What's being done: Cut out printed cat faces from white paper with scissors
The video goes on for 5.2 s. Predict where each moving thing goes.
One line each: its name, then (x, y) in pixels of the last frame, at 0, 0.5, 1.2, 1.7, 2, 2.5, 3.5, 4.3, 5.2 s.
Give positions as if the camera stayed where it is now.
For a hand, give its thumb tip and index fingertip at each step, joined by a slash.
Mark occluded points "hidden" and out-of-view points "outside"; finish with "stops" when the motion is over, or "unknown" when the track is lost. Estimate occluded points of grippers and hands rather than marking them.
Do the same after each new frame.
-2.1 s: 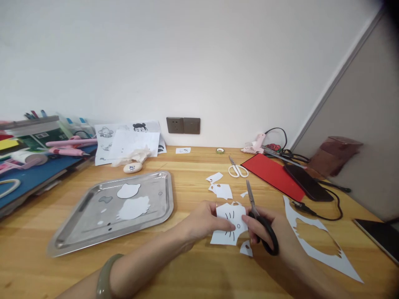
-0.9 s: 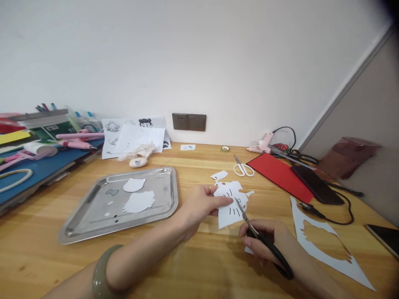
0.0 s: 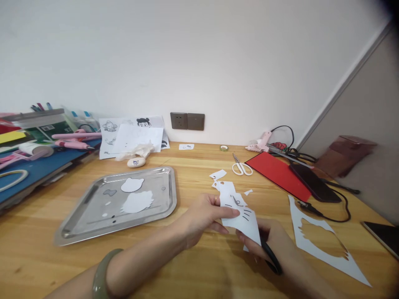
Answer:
black-handled scissors: (264, 246) (264, 245) (262, 243) (262, 245) (262, 247) (262, 250) (257, 222) (260, 220) (255, 225)
white paper with printed whiskers: (241, 218) (241, 217) (236, 221) (237, 224) (236, 226) (235, 229) (220, 249) stops
left hand: (240, 213)/(243, 213) (239, 214)/(237, 203) (237, 216)/(233, 206) (235, 220)/(235, 209) (234, 222)/(234, 211) (235, 220)/(232, 213) (227, 196)/(227, 197) (248, 226)/(247, 236) (240, 216)/(233, 215)
right hand: (238, 237)/(241, 243) (240, 235)/(247, 245) (240, 241)/(245, 248) (253, 250)/(255, 250) (253, 249)/(257, 253) (255, 250)/(256, 254) (240, 220)/(239, 214) (242, 217)/(244, 225) (240, 224)/(243, 229)

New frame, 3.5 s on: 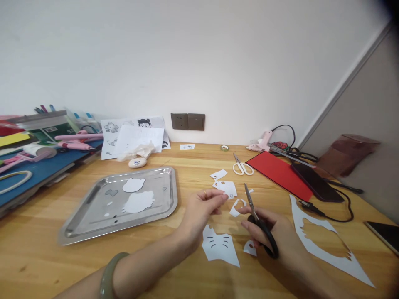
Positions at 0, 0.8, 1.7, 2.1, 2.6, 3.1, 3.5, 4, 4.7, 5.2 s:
black-handled scissors: (257, 222) (261, 220) (256, 224) (261, 219) (260, 221) (258, 225) (258, 236) stops
small white paper piece with printed oval nose: (236, 205) (238, 211) (238, 211) (240, 215) (241, 216) (237, 204) (234, 204) (237, 205) stops
left hand: (228, 196)/(227, 197) (248, 226)/(248, 235) (240, 216)/(234, 215) (245, 224)/(239, 224) (244, 224)/(240, 224) (235, 199)/(229, 198) (235, 199)/(232, 200) (240, 209)/(234, 207) (241, 206)/(237, 208) (243, 209)/(238, 210)
right hand: (241, 219)/(239, 213) (243, 217)/(245, 225) (241, 224)/(244, 229) (246, 219)/(248, 224) (245, 220)/(246, 225) (240, 222)/(244, 228) (239, 234)/(239, 239) (239, 237)/(244, 246) (240, 236)/(245, 245) (241, 239)/(245, 246)

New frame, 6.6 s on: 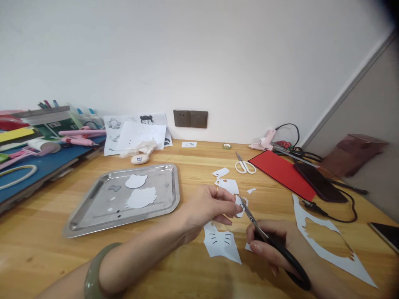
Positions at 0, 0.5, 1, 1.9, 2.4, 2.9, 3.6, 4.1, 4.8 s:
right hand: (245, 241)/(252, 250) (243, 242)/(252, 251) (242, 242)/(253, 252) (245, 237)/(252, 248) (244, 238)/(246, 244) (245, 237)/(247, 246) (243, 239)/(247, 249) (245, 236)/(251, 248) (244, 239)/(250, 249)

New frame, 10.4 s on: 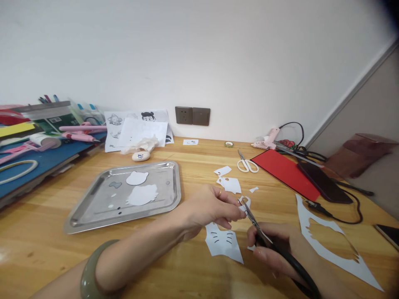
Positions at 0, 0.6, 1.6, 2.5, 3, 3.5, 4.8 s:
right hand: (247, 249)/(258, 256) (246, 242)/(258, 249) (247, 238)/(256, 250) (252, 246)/(258, 257) (251, 249)/(258, 259) (250, 248)/(258, 259) (247, 252)/(260, 262)

